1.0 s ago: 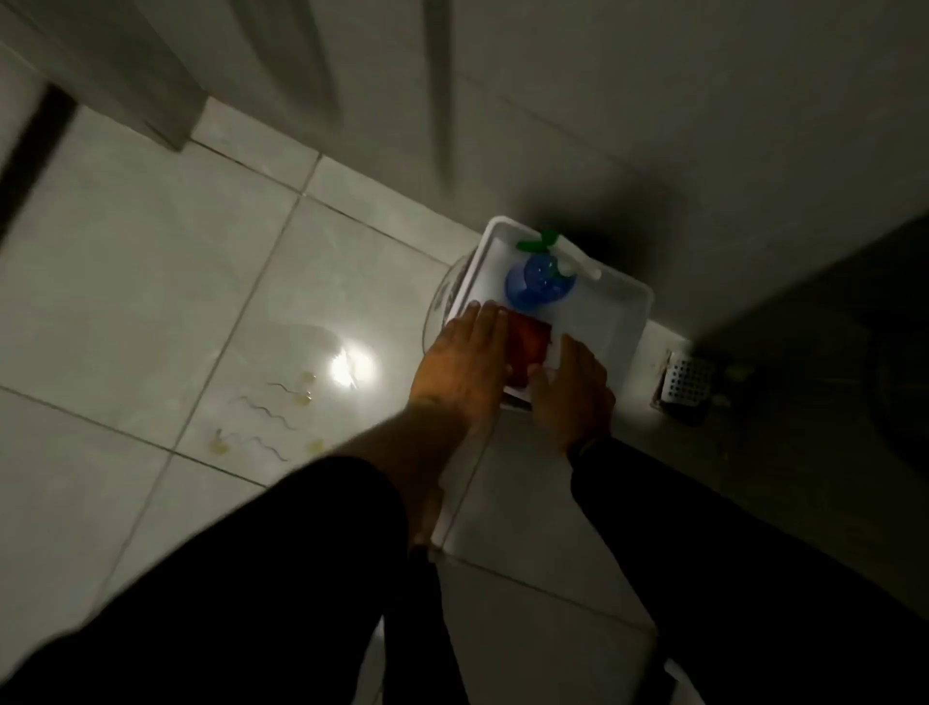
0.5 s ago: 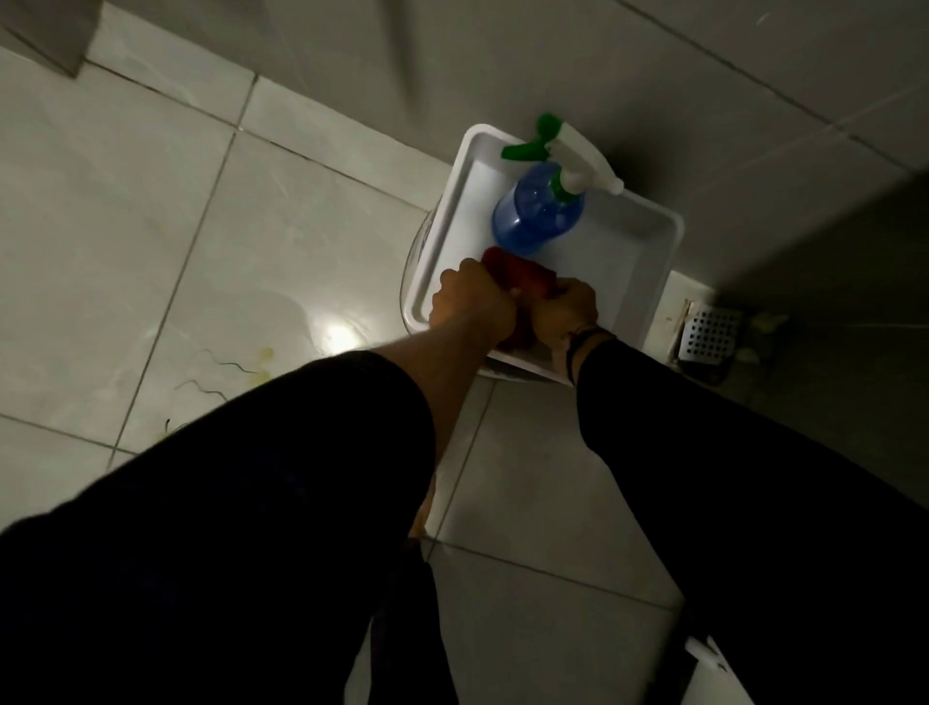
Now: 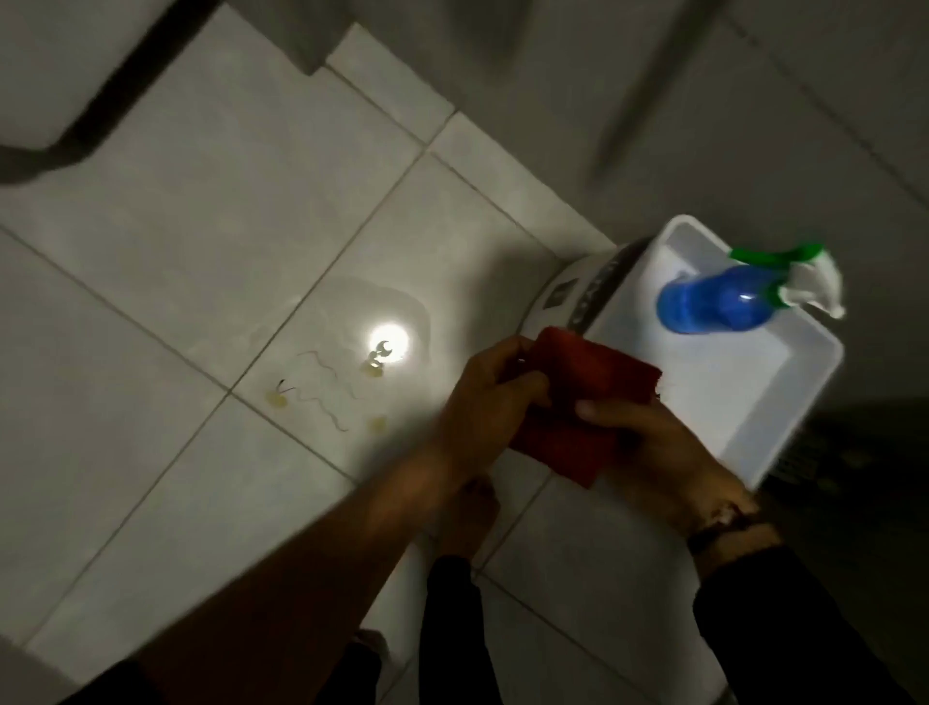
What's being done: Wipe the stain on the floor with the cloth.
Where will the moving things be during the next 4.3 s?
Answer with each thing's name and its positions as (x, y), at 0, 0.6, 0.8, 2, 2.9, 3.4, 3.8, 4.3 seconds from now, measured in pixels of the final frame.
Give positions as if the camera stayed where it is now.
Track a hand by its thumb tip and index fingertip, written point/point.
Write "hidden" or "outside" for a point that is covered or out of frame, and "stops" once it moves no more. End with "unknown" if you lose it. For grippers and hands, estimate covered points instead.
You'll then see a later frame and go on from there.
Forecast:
red cloth: (584, 401) (279, 341) (285, 360) (358, 453) (345, 326) (327, 393) (365, 420) (284, 419)
left hand: (540, 394)/(555, 376) (259, 444)/(228, 430) (264, 449)/(233, 430) stops
right hand: (570, 401)/(555, 349) (287, 347)/(278, 315) (291, 383)/(272, 342) (360, 467)/(356, 432) (340, 342)/(344, 295) (337, 405)/(315, 374) (368, 429)/(365, 400) (307, 440)/(283, 410)

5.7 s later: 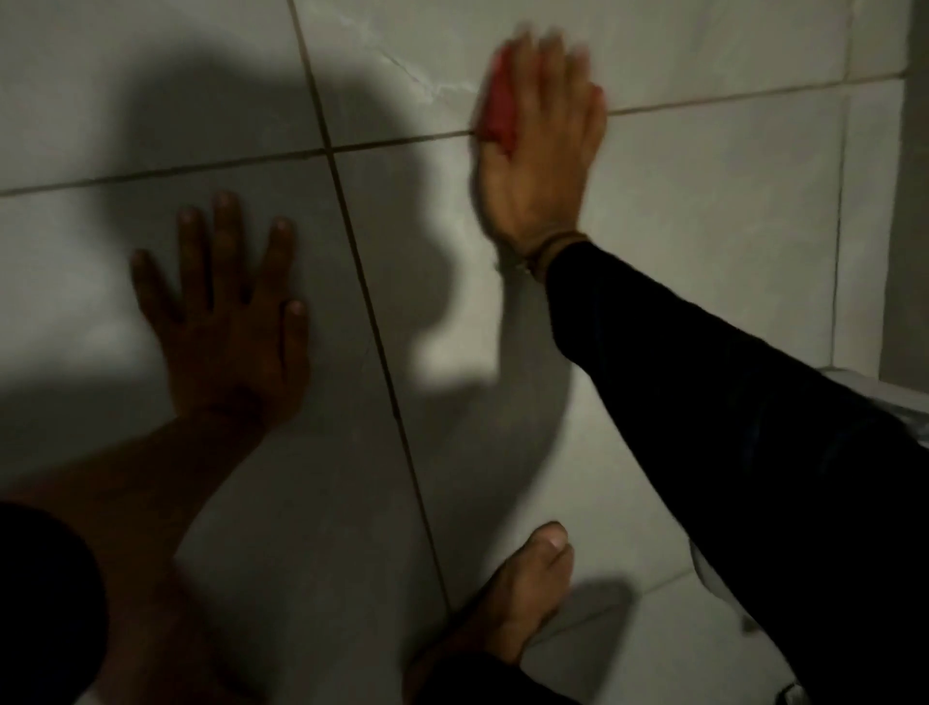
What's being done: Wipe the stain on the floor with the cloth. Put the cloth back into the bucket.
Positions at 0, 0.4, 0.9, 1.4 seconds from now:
red cloth: (523, 99) (437, 431) outside outside
left hand: (293, 303)/(272, 223) (383, 356)/(359, 328) outside outside
right hand: (471, 164)/(509, 65) (435, 448)/(436, 396) outside outside

